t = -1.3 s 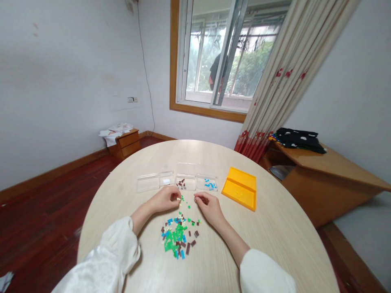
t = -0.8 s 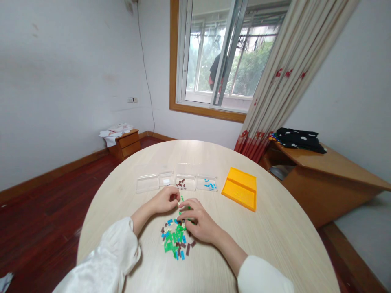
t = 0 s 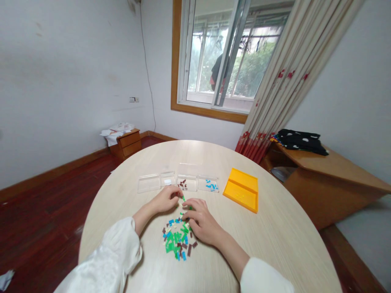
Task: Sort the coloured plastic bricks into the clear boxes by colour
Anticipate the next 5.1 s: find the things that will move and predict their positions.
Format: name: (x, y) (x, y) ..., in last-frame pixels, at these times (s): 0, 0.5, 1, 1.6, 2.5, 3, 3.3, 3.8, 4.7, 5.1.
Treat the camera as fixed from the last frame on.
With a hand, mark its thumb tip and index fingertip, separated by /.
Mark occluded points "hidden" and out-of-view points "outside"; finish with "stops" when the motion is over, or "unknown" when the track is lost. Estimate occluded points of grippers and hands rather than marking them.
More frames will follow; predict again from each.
pile of mixed coloured bricks: (178, 238) (175, 239) (181, 230) (189, 222) (193, 224) stops
right hand: (191, 220)/(179, 222) (173, 240)/(164, 227) (169, 247)/(166, 220) (176, 246)/(175, 219) (207, 213)/(195, 211) (208, 210)/(201, 201) (200, 208)/(196, 196) (196, 209)/(192, 202) (195, 210)/(192, 201) (201, 203)/(200, 197)

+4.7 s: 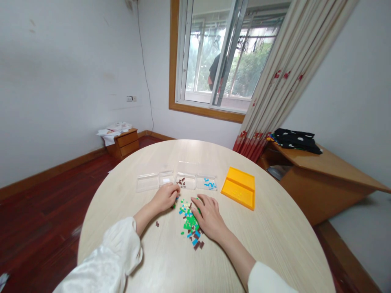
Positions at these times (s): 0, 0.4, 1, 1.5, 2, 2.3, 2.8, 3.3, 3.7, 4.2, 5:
small blue brick: hidden hidden (186, 193) (191, 196) (191, 196) (197, 199) (202, 200) (204, 201) (204, 199) (213, 185) hidden
left hand: (175, 192)/(179, 196) (176, 198)/(184, 197) (177, 198)/(186, 198) (180, 200)/(188, 200) (182, 203)/(192, 202) (180, 199)/(188, 200) (179, 197)/(186, 199) stops
right hand: (194, 208)/(191, 199) (199, 201)/(199, 195) (211, 203)/(203, 194) (205, 207)/(194, 200) (203, 207)/(191, 198) (205, 203)/(195, 196) (205, 201)/(197, 198) (205, 203)/(203, 202) (205, 200)/(203, 201) (215, 187)/(211, 186) (216, 183)/(217, 175)

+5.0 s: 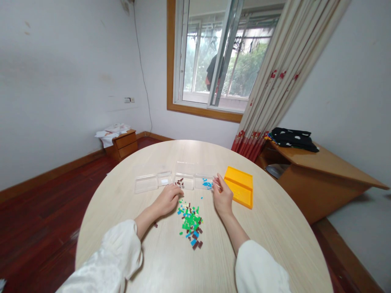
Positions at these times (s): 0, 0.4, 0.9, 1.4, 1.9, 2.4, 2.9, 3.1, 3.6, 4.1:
small blue brick: (202, 198) (201, 197) (200, 193) (210, 183) hidden hidden hidden hidden hidden hidden
small blue brick: hidden hidden hidden hidden hidden hidden hidden hidden (185, 203) (193, 195)
left hand: (177, 195)/(184, 198) (173, 193)/(180, 195) (172, 192)/(177, 194) (175, 201)/(177, 204) (175, 200)/(176, 203) stops
right hand: (214, 183)/(215, 175) (205, 198)/(201, 199) (203, 193)/(199, 194) (211, 182)/(208, 181) (195, 201)/(186, 204) (192, 205)/(183, 207) (190, 206)/(181, 209) (192, 204)/(182, 206) (192, 203)/(182, 202) (197, 195)/(191, 196)

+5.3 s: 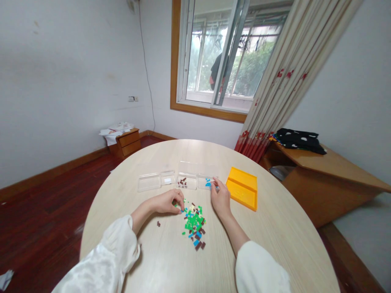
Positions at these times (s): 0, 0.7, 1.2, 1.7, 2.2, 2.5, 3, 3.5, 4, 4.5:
small blue brick: (183, 211) (185, 209) (185, 198) (202, 188) (213, 183) hidden hidden hidden hidden hidden
small brown brick: hidden hidden hidden (170, 207) (173, 205) (174, 206) (178, 192) (178, 177) hidden hidden
left hand: (182, 214)/(184, 213) (187, 212)/(186, 209) (188, 198)/(186, 199) (184, 191)/(181, 196) (175, 209)/(176, 206) (175, 210)/(176, 209) (178, 192)/(178, 193) (180, 178)/(179, 173) (174, 186)/(170, 188) (158, 230)/(157, 216)
right hand: (213, 182)/(211, 178) (209, 186)/(206, 180) (185, 202)/(184, 198) (203, 188)/(201, 188) (212, 184)/(212, 179) stops

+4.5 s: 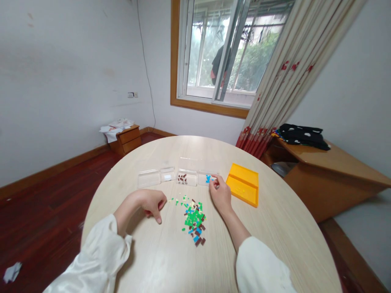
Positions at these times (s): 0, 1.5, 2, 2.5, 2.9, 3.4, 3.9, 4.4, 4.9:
small brown brick: (159, 221) (169, 215) (172, 213) (173, 213) (174, 212) (177, 193) (180, 179) (184, 176) hidden
left hand: (157, 226)/(157, 212) (166, 219)/(164, 207) (172, 219)/(177, 218) (172, 218)/(175, 216) (172, 218)/(174, 218) (176, 208)/(179, 212) (180, 180)/(181, 180) (182, 178)/(184, 179) (183, 179)/(184, 175)
right hand: (211, 181)/(210, 177) (211, 180)/(210, 177) (211, 180)/(209, 177) (211, 181)/(209, 178) (211, 180)/(209, 177) (206, 185)/(202, 183) (196, 200)/(189, 201) stops

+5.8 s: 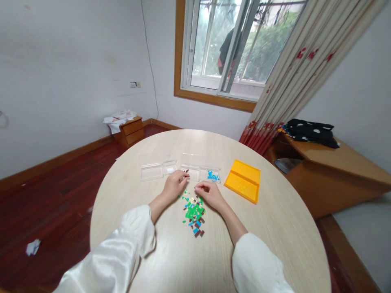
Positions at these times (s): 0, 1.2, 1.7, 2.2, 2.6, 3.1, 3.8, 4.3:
small brown brick: (195, 188) (195, 192) (195, 193) (194, 191) (194, 191) (189, 184) (184, 174) hidden
left hand: (187, 177)/(189, 178) (190, 191)/(191, 192) (189, 189)/(191, 191) (196, 195)/(196, 195) (194, 193)/(194, 196) (187, 186)/(188, 187) (183, 176)/(184, 173) (186, 184)/(188, 183)
right hand: (195, 188)/(194, 191) (198, 193)/(194, 194) (197, 195)/(194, 195) (194, 193)/(194, 194) (193, 193)/(194, 196) (195, 201)/(196, 201) (198, 192)/(198, 193) (197, 191)/(197, 193)

